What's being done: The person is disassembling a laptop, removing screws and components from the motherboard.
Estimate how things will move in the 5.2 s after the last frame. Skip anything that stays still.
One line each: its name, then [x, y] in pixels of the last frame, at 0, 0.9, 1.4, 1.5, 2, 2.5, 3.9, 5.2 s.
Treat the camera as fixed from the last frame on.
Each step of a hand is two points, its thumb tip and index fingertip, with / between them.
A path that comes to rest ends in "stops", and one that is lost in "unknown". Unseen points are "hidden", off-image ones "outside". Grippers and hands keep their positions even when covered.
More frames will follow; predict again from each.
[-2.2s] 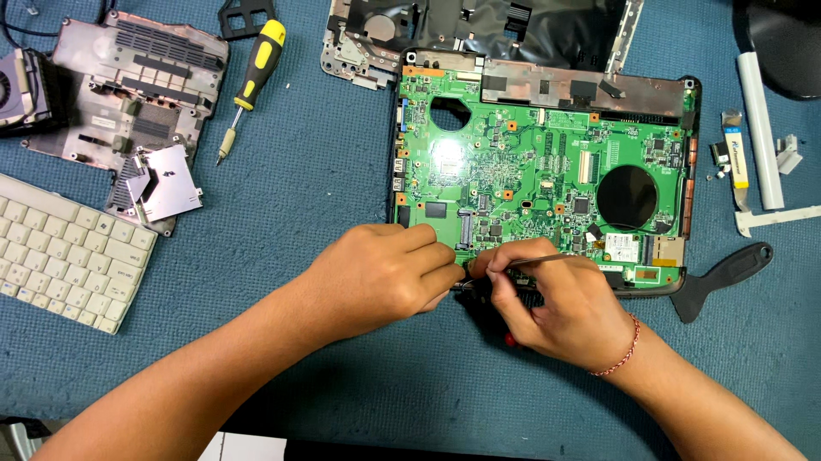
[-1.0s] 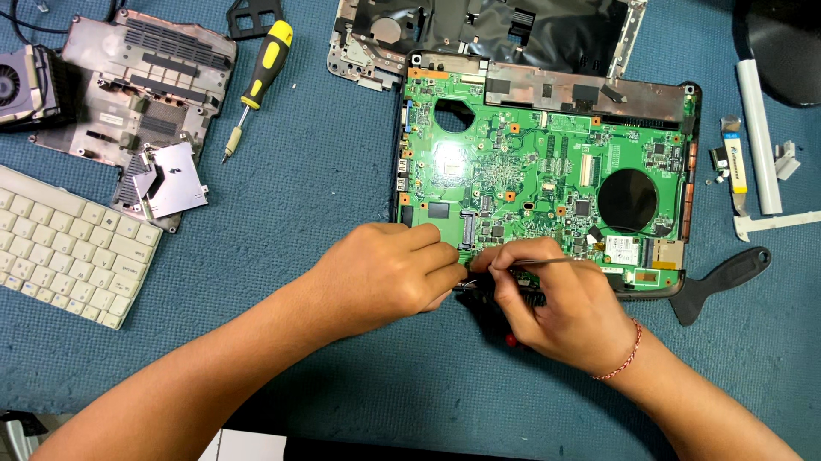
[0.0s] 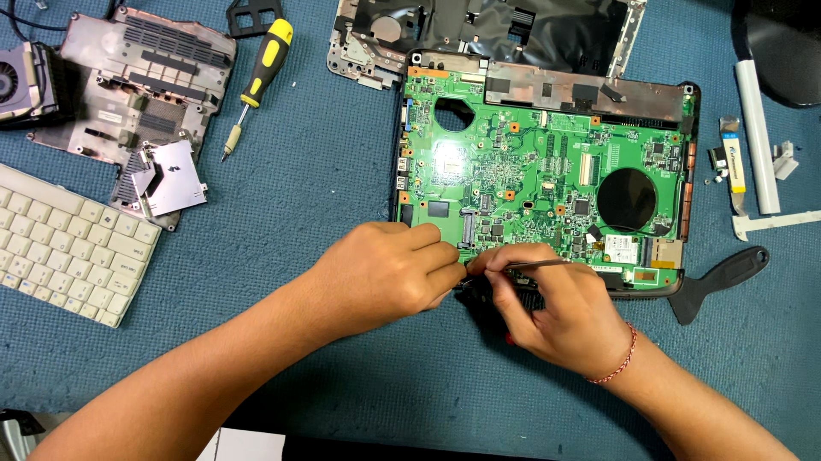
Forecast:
metal tweezers: [529, 264] [552, 234] [561, 221] [570, 218] [694, 193] outside [619, 213] [810, 118]
small black wired speaker: hidden hidden [474, 319] [460, 301] stops
left hand: [454, 275]/[442, 275] [477, 299]/[458, 269] [496, 282]/[487, 279] [495, 293]/[487, 289] [476, 328]/[456, 288] [468, 288]/[456, 276] [520, 248]/[514, 210] [515, 238]/[503, 217]
right hand: [495, 280]/[495, 261] [504, 261]/[514, 247] [513, 250]/[521, 236] [518, 250]/[530, 236] [618, 213]/[647, 195] [742, 178]/[773, 151] [635, 212]/[630, 210] [811, 153]/[805, 138]

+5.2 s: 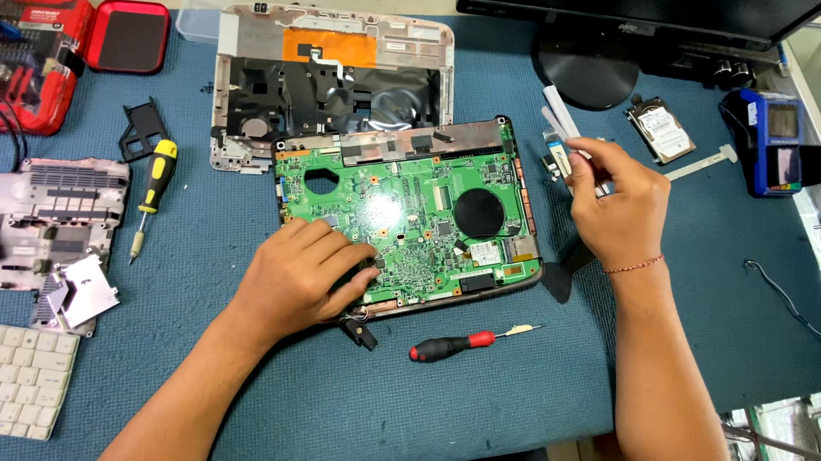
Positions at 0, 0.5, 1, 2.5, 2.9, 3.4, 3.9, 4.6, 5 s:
metal tweezers: [559, 132] [540, 162] [526, 165] stops
red and black screwdriver: [472, 342] [472, 342] [472, 342] [489, 271] [467, 262] [565, 177] [595, 149] [590, 153] [585, 151]
left hand: [379, 269]/[368, 255] [370, 261]/[367, 252] [370, 262]/[366, 256] [410, 305]/[407, 273] [362, 251]/[364, 260] [207, 222]/[227, 213] [195, 231]/[214, 217] [206, 230]/[216, 213] [197, 237]/[217, 220]
right hand: [576, 154]/[568, 145] [555, 179]/[544, 171] [596, 178]/[596, 176] [475, 285]/[463, 264] [459, 270]/[449, 249] [561, 180]/[559, 157] [598, 146]/[585, 137] [612, 142]/[579, 151] [606, 139]/[574, 147]

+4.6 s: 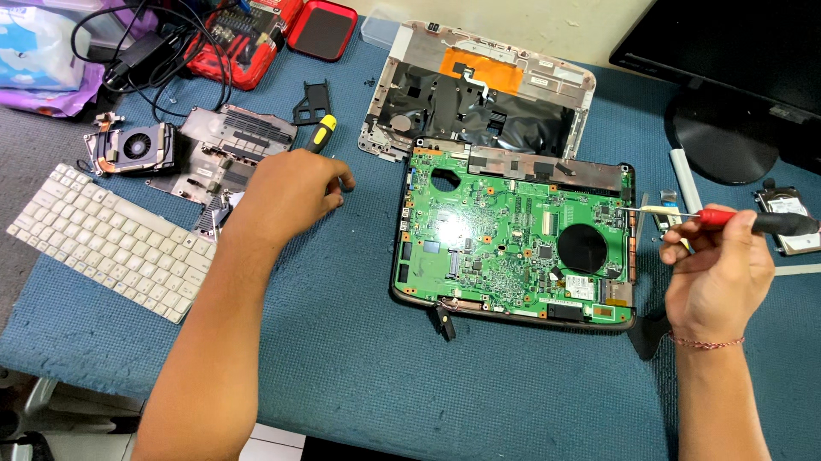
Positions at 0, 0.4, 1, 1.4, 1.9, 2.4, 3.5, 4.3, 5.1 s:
red and black screwdriver: [721, 219] [716, 216] [685, 212] [693, 214] [715, 213] [733, 216] [739, 222] [729, 221] [689, 213]
laptop base with green motherboard: [517, 236] [517, 236] [517, 236] [517, 236] [522, 228] [535, 220] [525, 228] [516, 225] [499, 234]
left hand: [335, 197]/[346, 186] [329, 201]/[346, 192] [336, 203]/[344, 192] [376, 171]/[371, 171] [408, 192]/[405, 158] [420, 173]/[414, 136] [424, 184]/[416, 145] [426, 181]/[416, 143] [426, 186]/[413, 158]
right hand: [749, 213]/[706, 216] [743, 209]/[701, 210] [706, 206]/[669, 210] [714, 211]/[677, 211] [741, 210]/[699, 209] [765, 215]/[725, 218] [781, 214]/[722, 221] [770, 209]/[713, 223] [706, 198]/[668, 217]

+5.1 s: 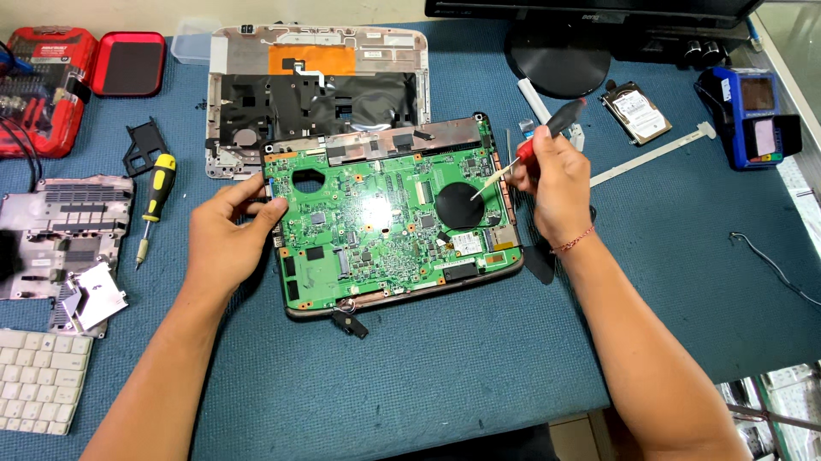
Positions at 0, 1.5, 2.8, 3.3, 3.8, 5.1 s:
red and black screwdriver: [532, 145] [510, 210] [528, 237] [516, 229] hidden [514, 238]
left hand: [283, 199]/[261, 173] [478, 225]/[539, 183] [511, 259]/[580, 232] [559, 249]/[498, 236] [500, 253]/[532, 250] [525, 271]/[572, 229]
right hand: [544, 124]/[521, 152] [506, 223]/[523, 226] [501, 236]/[513, 224] [472, 256]/[507, 260] [502, 245]/[499, 208] [507, 248]/[523, 248]

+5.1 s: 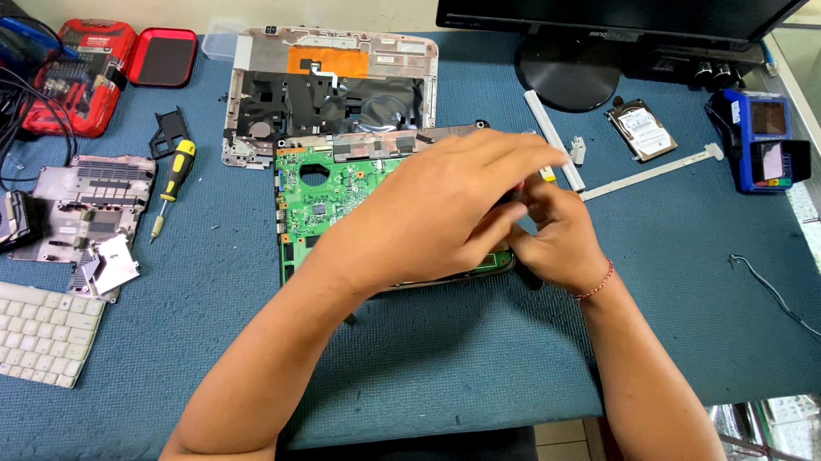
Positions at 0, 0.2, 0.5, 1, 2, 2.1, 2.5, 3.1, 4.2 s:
red and black screwdriver: [513, 196] [502, 212] [511, 195] [562, 153] [597, 143] [602, 140] [599, 141] [595, 143] [586, 143]
left hand: [517, 204]/[560, 166] [498, 189]/[546, 189] [570, 225]/[487, 185] [417, 196]/[422, 199] [467, 228]/[460, 206] [460, 243]/[457, 224] [462, 236]/[467, 232] [469, 254]/[467, 233] [469, 257]/[466, 233]
right hand: [509, 219]/[523, 218] [495, 221]/[493, 211] [483, 225]/[510, 230] [550, 160]/[566, 129] [599, 141]/[617, 125] [606, 138]/[626, 122] [602, 137]/[625, 122] [596, 139]/[616, 124] [587, 140]/[606, 124]

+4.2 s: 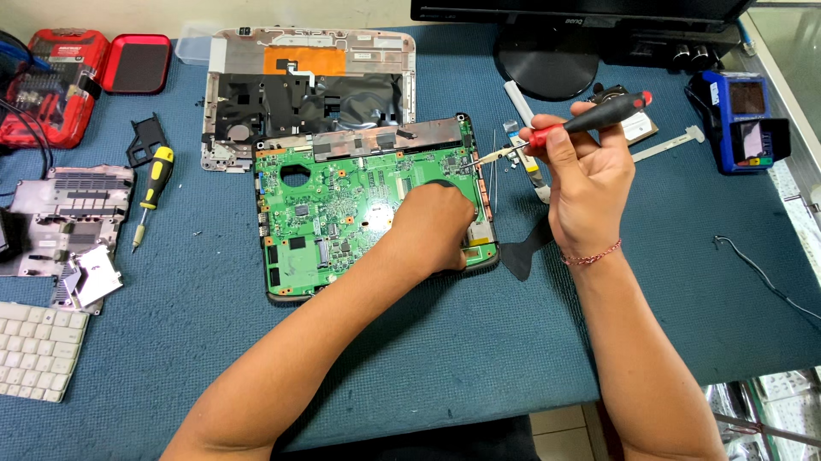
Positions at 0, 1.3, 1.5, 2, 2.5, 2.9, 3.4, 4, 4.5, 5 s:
red and black screwdriver: [558, 132] [551, 133] [552, 133] [553, 132] [553, 134] [557, 134] [541, 147] [478, 214] [465, 210] [495, 195]
white-labelled wireless card: hidden [447, 242] [442, 244] [443, 243] [440, 223] [425, 211] [406, 202] [407, 204] [405, 201] [418, 173]
left hand: [450, 253]/[446, 229] [443, 247]/[442, 231] [425, 239]/[429, 227] [429, 253]/[431, 234] [427, 222]/[431, 220] [412, 210]/[413, 210] [392, 207]/[385, 209] [391, 204]/[382, 211] [389, 202]/[384, 210] [400, 173]/[403, 177]
right hand: [557, 129]/[578, 109] [550, 130]/[570, 109] [553, 130]/[570, 109] [551, 130]/[569, 109] [550, 132]/[568, 111] [561, 122]/[566, 106] [521, 157]/[523, 144] [473, 236]/[464, 224] [477, 222]/[463, 209] [491, 211]/[477, 201]

